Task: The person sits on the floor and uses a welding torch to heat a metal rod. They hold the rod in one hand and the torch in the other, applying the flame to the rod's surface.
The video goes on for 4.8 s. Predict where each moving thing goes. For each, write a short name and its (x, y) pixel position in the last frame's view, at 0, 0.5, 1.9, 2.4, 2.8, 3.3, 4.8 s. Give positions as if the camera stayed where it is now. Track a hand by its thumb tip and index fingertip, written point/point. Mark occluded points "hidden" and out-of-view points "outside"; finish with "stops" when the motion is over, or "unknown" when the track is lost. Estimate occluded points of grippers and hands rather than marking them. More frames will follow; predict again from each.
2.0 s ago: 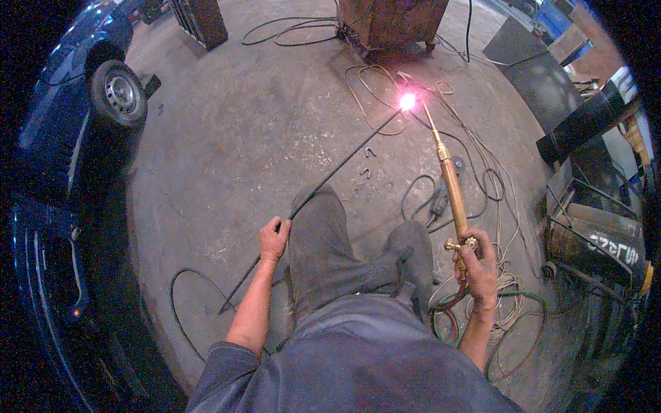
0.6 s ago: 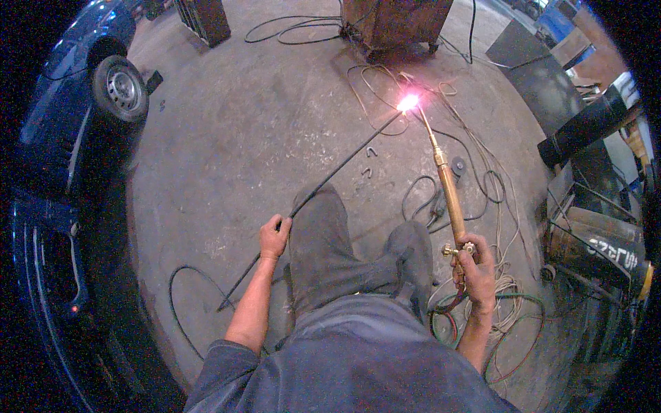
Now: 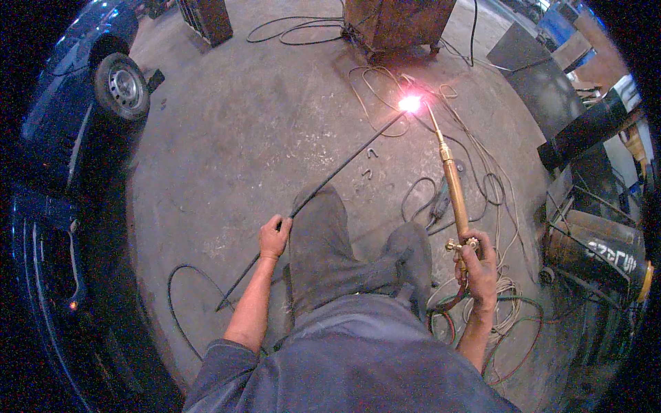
brass welding torch: (455, 190) (452, 193) (453, 192) (455, 191) (453, 191) (449, 192) (431, 187)
long dark metal rod: (314, 192) (314, 193) (314, 193) (315, 192) (313, 192) (312, 193) (301, 196)
right hand: (463, 246)/(465, 237) (462, 250)/(463, 238) (463, 249)/(465, 237) (464, 249)/(466, 238) (463, 247)/(465, 239) (459, 250)/(461, 238) (440, 247)/(442, 234)

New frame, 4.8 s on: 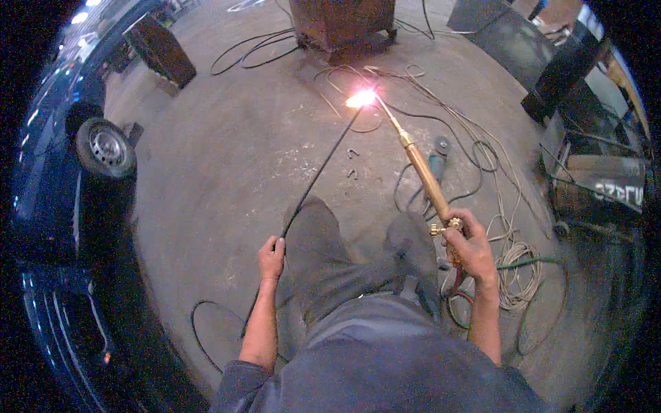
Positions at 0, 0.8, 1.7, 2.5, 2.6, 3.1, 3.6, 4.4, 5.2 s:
brass welding torch: (426, 173) (433, 173) (426, 182) stops
right hand: (447, 232)/(446, 219) (456, 228)/(455, 217) (447, 241)/(446, 229) (447, 239)/(448, 227) (447, 240)/(448, 228) stops

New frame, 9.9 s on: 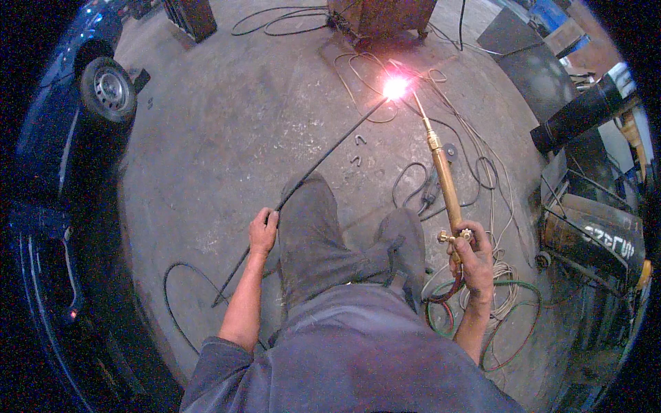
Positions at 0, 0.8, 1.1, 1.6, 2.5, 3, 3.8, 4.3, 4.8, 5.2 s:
long dark metal rod: (299, 184) (299, 197) (294, 193) (290, 185) (296, 180) stops
right hand: (456, 240)/(458, 227) (472, 229)/(471, 219) (468, 230)/(467, 224) (459, 242)/(459, 230) stops

